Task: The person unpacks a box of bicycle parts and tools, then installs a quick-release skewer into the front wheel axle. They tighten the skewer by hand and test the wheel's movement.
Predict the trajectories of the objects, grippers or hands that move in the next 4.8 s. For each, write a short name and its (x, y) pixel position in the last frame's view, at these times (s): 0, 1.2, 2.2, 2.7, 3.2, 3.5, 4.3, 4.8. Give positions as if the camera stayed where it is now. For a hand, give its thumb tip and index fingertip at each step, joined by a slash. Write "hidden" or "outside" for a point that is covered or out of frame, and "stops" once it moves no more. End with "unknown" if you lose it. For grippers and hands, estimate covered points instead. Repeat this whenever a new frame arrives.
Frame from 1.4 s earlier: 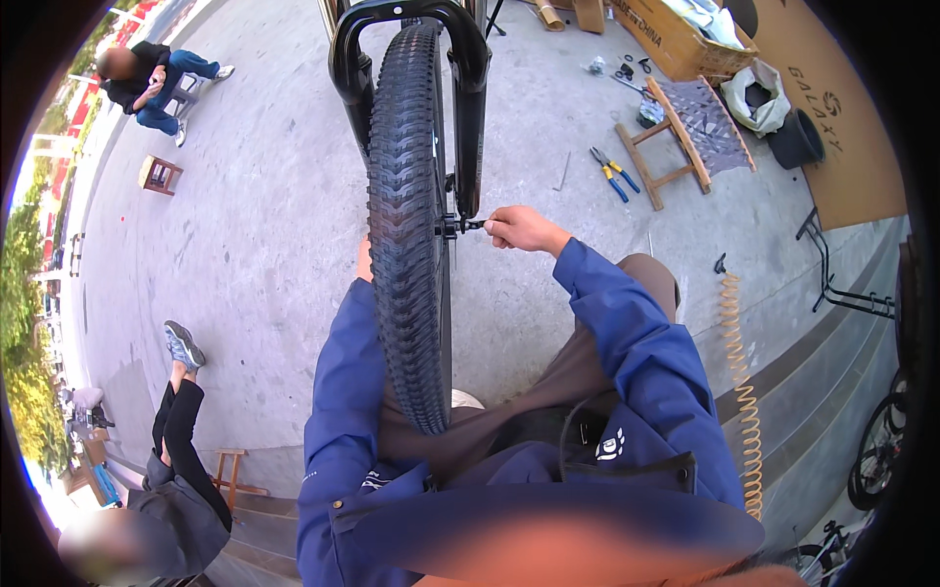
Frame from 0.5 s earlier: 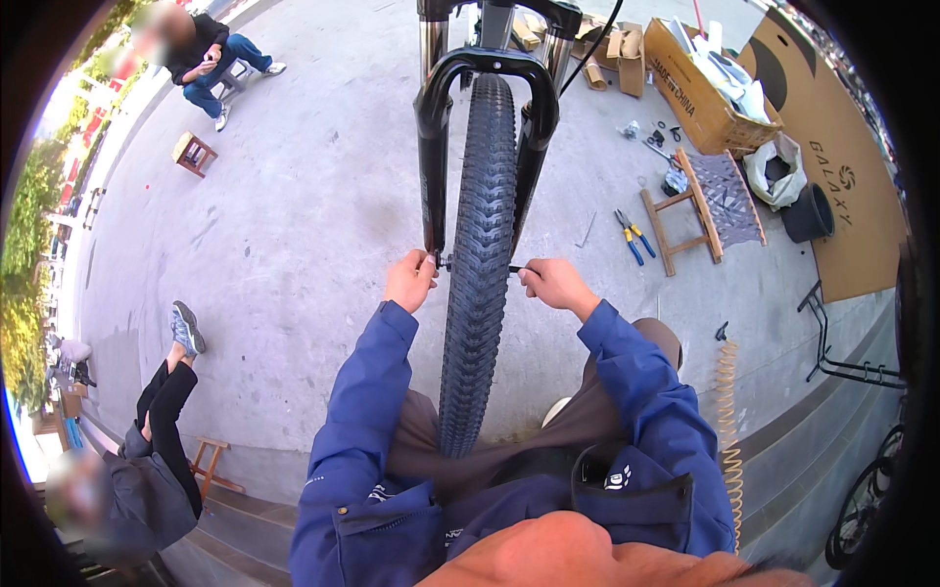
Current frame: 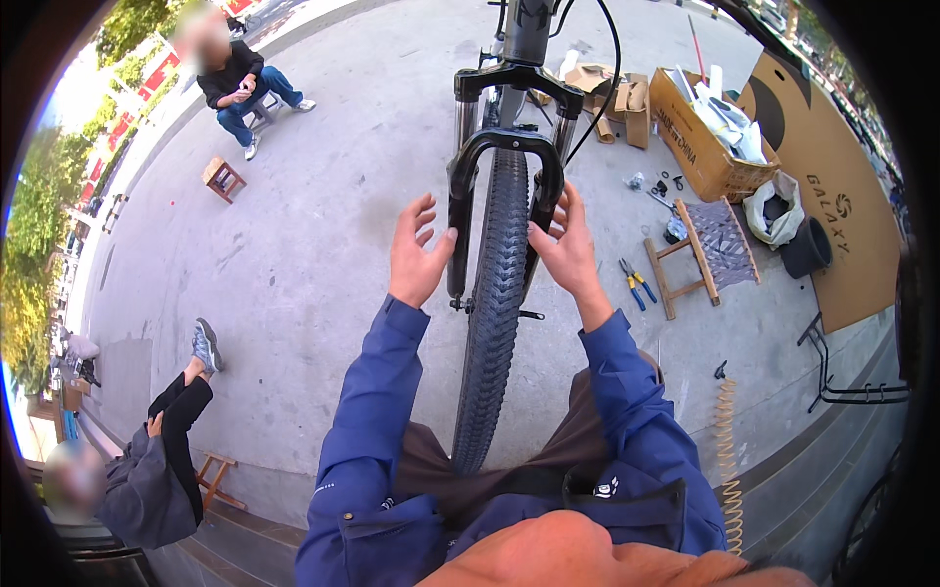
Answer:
left hand: (452, 237)/(428, 201) (494, 204)/(442, 155) (499, 207)/(448, 159) (478, 211)/(449, 160) (503, 211)/(452, 160) (479, 186)/(446, 142) (480, 160)/(453, 136) (483, 163)/(452, 137)
right hand: (529, 226)/(567, 184) (515, 201)/(523, 193) (534, 308)/(531, 317) (527, 305)/(524, 314) (526, 308)/(534, 309) (524, 309)/(531, 312) (526, 306)/(538, 298) (528, 174)/(567, 145)

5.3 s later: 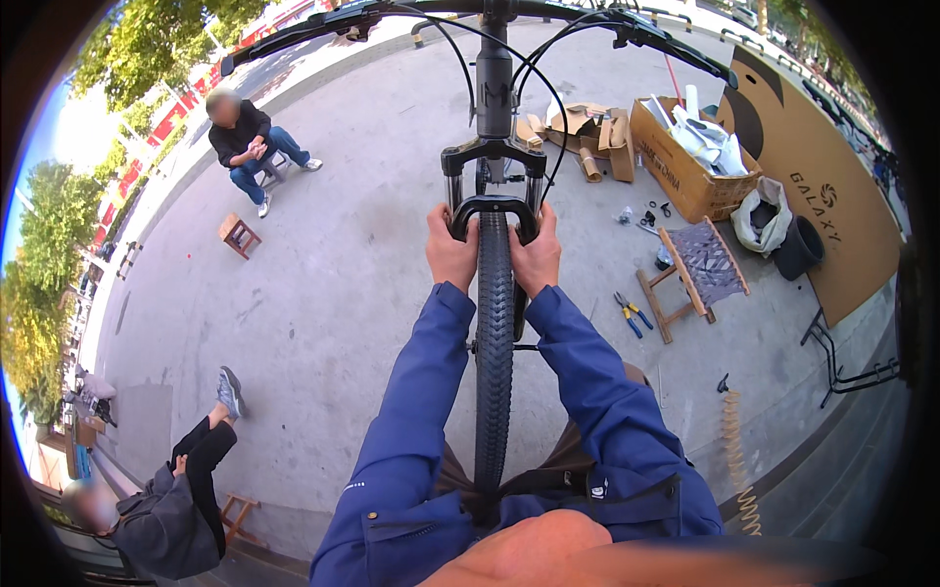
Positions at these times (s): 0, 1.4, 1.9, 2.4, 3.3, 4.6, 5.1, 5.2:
gray and black mountain bike: (493, 156) (501, 198) (496, 192) (493, 177) (494, 150) stops
black quick-release skewer: (524, 346) (521, 350) (522, 344) (520, 344) (463, 343) stops
left hand: (473, 220)/(444, 206) (466, 219)/(435, 209) (470, 217)/(440, 205) (472, 218)/(443, 206) (462, 345)/(462, 334) (458, 331)/(467, 349) stops
right hand: (510, 227)/(543, 201) (521, 322)/(506, 334) (522, 332)/(519, 347) (517, 350)/(525, 348) (522, 348)/(519, 338) (529, 343)/(535, 341) (527, 346)/(544, 349) (527, 342)/(542, 349)

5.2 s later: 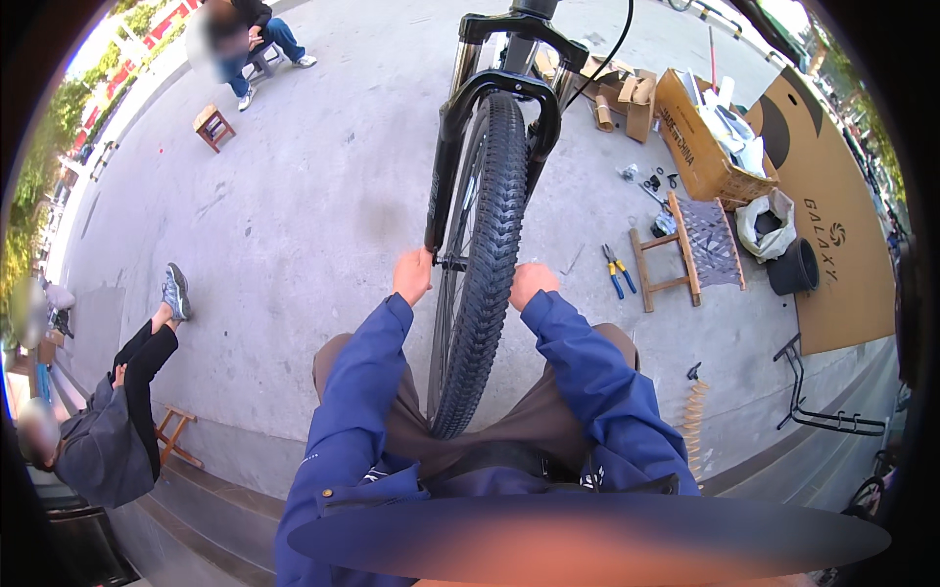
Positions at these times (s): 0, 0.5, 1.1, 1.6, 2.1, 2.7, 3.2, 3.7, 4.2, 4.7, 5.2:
black quick-release skewer: (435, 258) (514, 271) stops
left hand: (426, 245)/(432, 263) (417, 234)/(413, 232) (479, 111)/(452, 82) (475, 109)/(449, 84) (488, 170)/(485, 168) (455, 440)/(433, 387) (456, 429)/(436, 390) (423, 310)/(427, 259) (485, 106)/(459, 80) stops
right hand: (503, 273)/(518, 283) (502, 253)/(516, 239) (525, 128)/(568, 100) (516, 145)/(558, 114) (498, 169)/(503, 175) (501, 161)/(504, 170) (503, 172)/(507, 176) (527, 125)/(558, 105) (526, 126)/(545, 117) (525, 125)/(549, 116) (527, 191)/(535, 186)

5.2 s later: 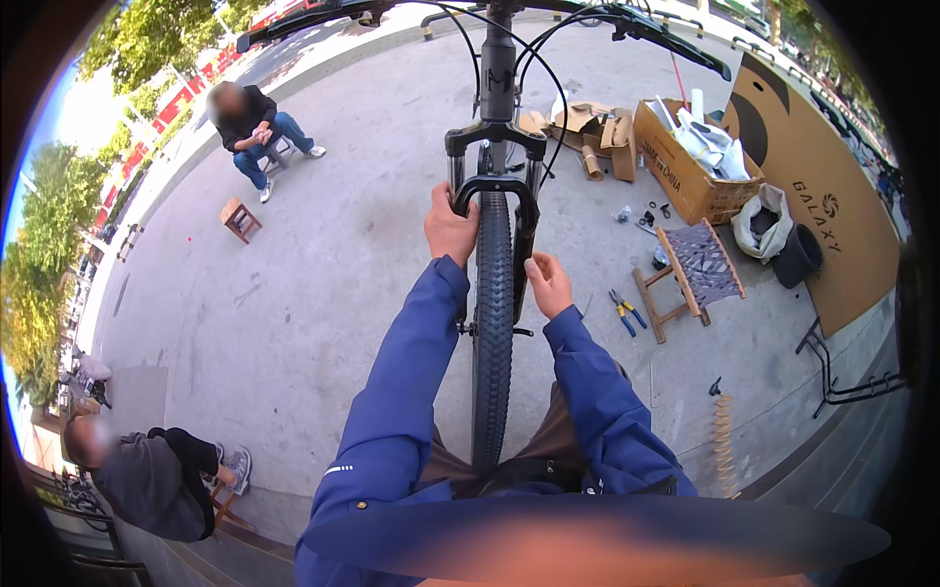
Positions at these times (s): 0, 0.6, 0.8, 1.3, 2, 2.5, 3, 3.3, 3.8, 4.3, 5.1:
gray and black mountain bike: (496, 139) (494, 143) (494, 144) (494, 142) (492, 141) (493, 142) (494, 142) (493, 145) (495, 180) (496, 172) (494, 166)
front wheel with knobby tire: (493, 329) (491, 327) (493, 327) (494, 327) (492, 328) (493, 326) (493, 327) (489, 323) (496, 320) (497, 319) (497, 295)
black quick-release skewer: (521, 332) (517, 332) (517, 333) (516, 333) (515, 333) (517, 332) (521, 334) (517, 337) (460, 338) (461, 336) (472, 292)
left hand: (472, 203)/(448, 185) (469, 201)/(450, 191) (469, 203)/(451, 194) (467, 206)/(453, 196) (466, 206)/(453, 198) (468, 204)/(454, 198) (468, 206)/(454, 199) (468, 205)/(454, 198) (468, 206)/(453, 199) (474, 203)/(453, 196) (467, 248)/(444, 218)
right hand: (525, 261)/(533, 254) (521, 319)/(514, 333) (517, 328)/(516, 341) (520, 327)/(513, 340) (518, 328)/(511, 338) (517, 328)/(512, 342) (530, 310)/(513, 321) (525, 308)/(504, 320) (525, 310)/(507, 324) (529, 314)/(521, 321) (514, 348)/(516, 321)

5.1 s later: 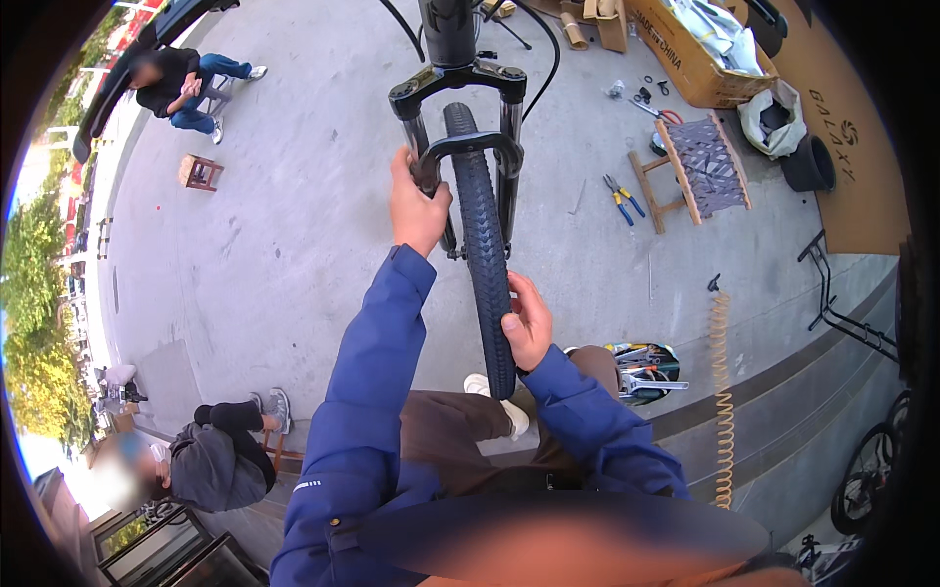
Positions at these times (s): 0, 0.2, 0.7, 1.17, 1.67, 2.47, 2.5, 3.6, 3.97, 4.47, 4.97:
gray and black mountain bike: (457, 85) (457, 86) (459, 90) (457, 97) (459, 95) (451, 189) (451, 189) (460, 145) (463, 146) (464, 143) (468, 87)
left hand: (442, 186)/(409, 156) (445, 245)/(427, 223) (511, 257)/(465, 235) (508, 261)/(465, 240) (509, 264)/(468, 239) (506, 260)/(466, 234) (506, 260)/(466, 234) (445, 160)/(422, 145) (440, 160)/(423, 153) (445, 161)/(423, 155) (451, 173)/(431, 154)
right hand: (505, 318)/(505, 272) (497, 316)/(510, 290) (505, 321)/(512, 315) (498, 324)/(510, 318) (502, 323)/(511, 319) (514, 298)/(517, 298) (523, 285)/(523, 286) (494, 153)/(517, 136) (496, 155)/(515, 140) (494, 176)/(522, 142) (804, 130)/(804, 111)

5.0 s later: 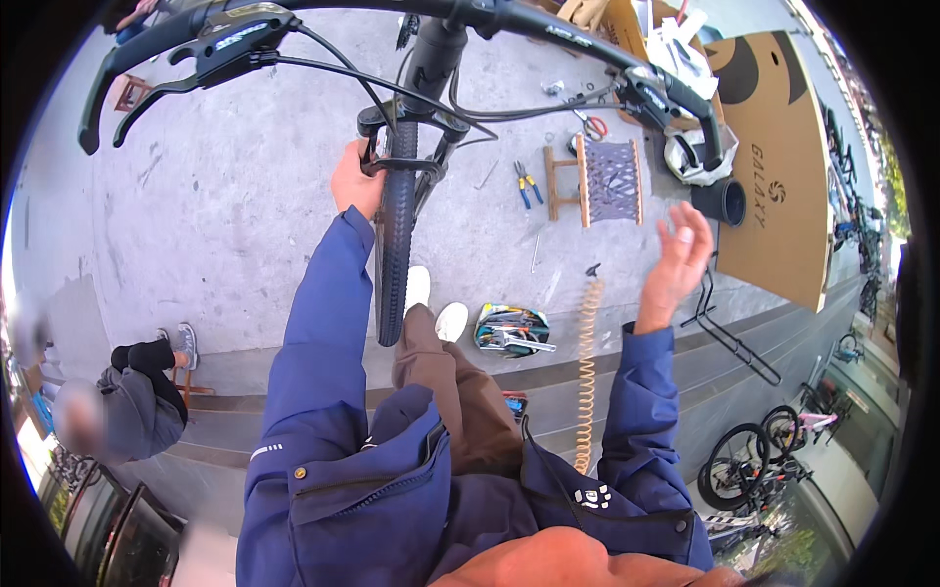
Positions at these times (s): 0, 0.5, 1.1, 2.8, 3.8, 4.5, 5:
gray and black mountain bike: (421, 103) (406, 8) outside (445, 50) (368, 36) stops
front wheel with knobby tire: (395, 220) (394, 182) (322, 182) (529, 234) (411, 208) stops
left hand: (384, 161)/(371, 142) (383, 166)/(368, 146) (400, 183)/(379, 176) (514, 124)/(497, 120) (464, 138)/(452, 137) (524, 137)/(511, 133) (523, 126)/(505, 123)
right hand: (686, 222)/(699, 205) (650, 80)/(647, 70) outside outside (450, 107)/(434, 110) (485, 140)/(478, 139) (507, 146)/(486, 153)

